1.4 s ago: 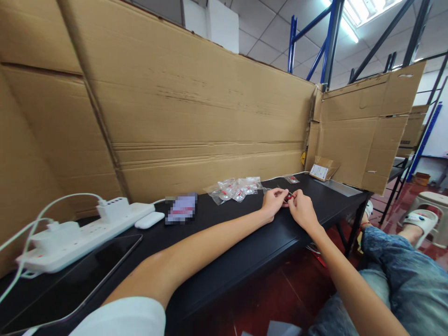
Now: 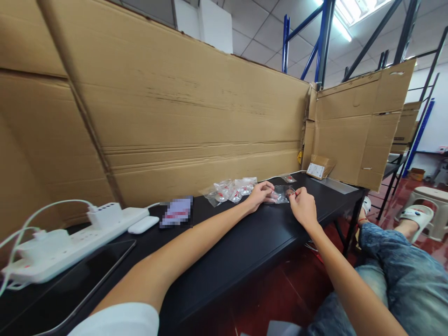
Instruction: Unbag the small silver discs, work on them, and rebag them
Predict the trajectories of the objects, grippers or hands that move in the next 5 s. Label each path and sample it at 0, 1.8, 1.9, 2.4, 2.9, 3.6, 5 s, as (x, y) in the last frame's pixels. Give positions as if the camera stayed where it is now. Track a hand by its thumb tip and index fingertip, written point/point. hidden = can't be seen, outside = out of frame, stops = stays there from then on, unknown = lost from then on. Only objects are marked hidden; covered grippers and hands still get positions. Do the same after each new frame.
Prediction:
small clear plastic bag: (279, 195) (283, 199) (283, 198) (278, 202) (276, 203) (278, 198) (284, 205)
silver disc with red piece: (288, 194) (284, 197) (284, 196) (279, 201) (276, 202) (278, 198) (285, 206)
left hand: (274, 190)/(273, 188) (285, 196)/(282, 190) (285, 196)/(282, 190) (286, 196)/(283, 193) (283, 193)/(284, 190) (277, 188)/(282, 185) (281, 194)/(282, 195)
right hand: (293, 194)/(295, 195) (289, 196)/(287, 200) (289, 195)/(287, 199) (283, 196)/(283, 202) (280, 198)/(280, 201) unknown

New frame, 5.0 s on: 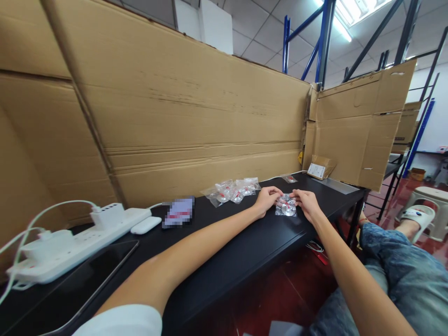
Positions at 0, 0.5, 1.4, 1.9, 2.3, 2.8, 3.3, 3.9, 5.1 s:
small clear plastic bag: (286, 205) (285, 207) (288, 202) (279, 187) (287, 178) stops
silver disc with red piece: (286, 206) (286, 209) (289, 203) (279, 187) (288, 179) stops
small clear plastic bag: hidden hidden hidden hidden hidden hidden (248, 185) (261, 189) (273, 202)
small silver disc: hidden hidden hidden hidden hidden hidden hidden (262, 189) (273, 201)
left hand: (282, 194)/(283, 195) (286, 196)/(284, 195) (282, 192)/(283, 195) (274, 184)/(276, 184) (280, 175)/(282, 175) (278, 178)/(277, 176) (266, 195)/(268, 193) (256, 195)/(254, 190) (270, 203)/(277, 195)
right hand: (292, 191)/(292, 195) (285, 197)/(288, 198) (293, 193)/(294, 192) (306, 192)/(304, 191) (318, 197)/(314, 198) (316, 200)/(312, 201) (316, 202)/(313, 202) (313, 201)/(310, 202) (280, 203)/(277, 198)

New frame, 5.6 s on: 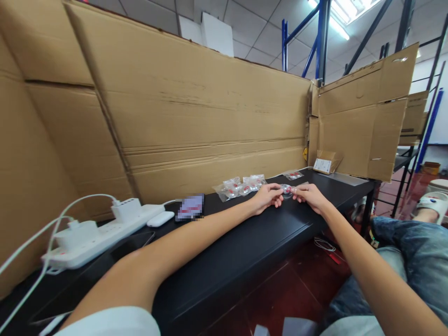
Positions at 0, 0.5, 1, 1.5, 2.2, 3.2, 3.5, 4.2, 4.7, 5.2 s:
small clear plastic bag: (286, 190) (286, 193) (287, 193) (287, 197) (289, 195) (287, 197) hidden hidden hidden (262, 195)
left hand: (284, 191)/(284, 191) (282, 189)/(283, 194) (279, 191)/(280, 191) (280, 196)/(283, 190) (278, 195)/(282, 197) (285, 199)/(285, 198) (290, 193)/(289, 190) (296, 200)/(294, 191) (288, 196)/(291, 192) (285, 197)/(294, 195)
right hand: (289, 190)/(289, 195) (291, 190)/(291, 190) (296, 187)/(298, 188) (293, 190)/(294, 193) (296, 189)/(296, 192) (296, 186)/(297, 191) (294, 184)/(297, 189) (292, 187)/(294, 190) (296, 183)/(299, 188) (307, 188)/(304, 186)

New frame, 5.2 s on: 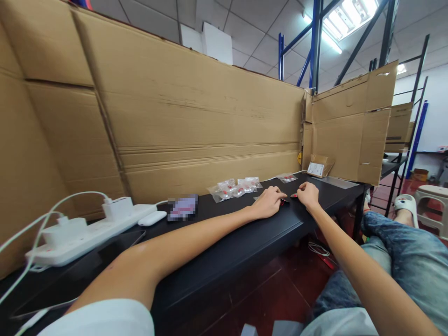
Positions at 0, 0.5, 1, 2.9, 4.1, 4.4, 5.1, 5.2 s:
small silver disc: (284, 199) (278, 196) (281, 196) hidden (280, 199) (278, 200) (278, 191) (278, 192)
left hand: (279, 199)/(288, 197) (280, 199)/(280, 197) (279, 197)/(283, 194) (281, 196)/(284, 196) (279, 197)/(280, 195) (277, 198)/(275, 198) (277, 191)/(274, 190) (278, 191)/(275, 190)
right hand: (300, 191)/(298, 189) (284, 201)/(280, 200) (286, 194)/(284, 195) (297, 196)/(296, 193) unknown

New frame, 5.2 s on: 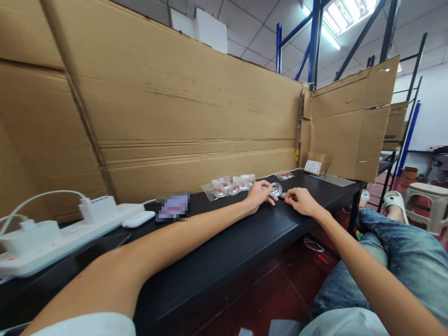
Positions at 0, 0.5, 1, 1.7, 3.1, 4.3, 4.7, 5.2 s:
right hand: (289, 200)/(286, 203) (287, 202)/(284, 200) (281, 188)/(278, 188) (277, 191)/(274, 189) (278, 190)/(275, 191) (279, 185)/(278, 187) (294, 193)/(293, 195) (296, 194)/(295, 195)

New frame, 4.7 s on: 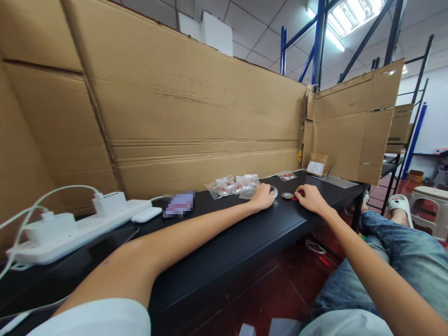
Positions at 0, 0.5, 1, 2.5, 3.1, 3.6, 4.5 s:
small clear plastic bag: (246, 194) (246, 194) (246, 194) (246, 194) (246, 194) (246, 194) (272, 196)
small silver disc: (274, 192) (281, 191) (288, 190) (288, 189) (290, 190) (289, 186) (295, 187)
small silver disc: (287, 195) (287, 195) (287, 195) (288, 191) (290, 192) (290, 188) (295, 187)
left hand: (274, 194)/(273, 195) (282, 192)/(283, 190) (288, 190)/(289, 189) (290, 189)/(291, 189) (293, 190)/(292, 190) (293, 192)/(290, 193) (269, 195)/(269, 195)
right hand: (296, 194)/(296, 196) (299, 195)/(298, 197) (298, 192)/(295, 192) (293, 188)/(290, 190) (294, 189)/(291, 190) (285, 190)/(288, 183) (296, 182)/(296, 184)

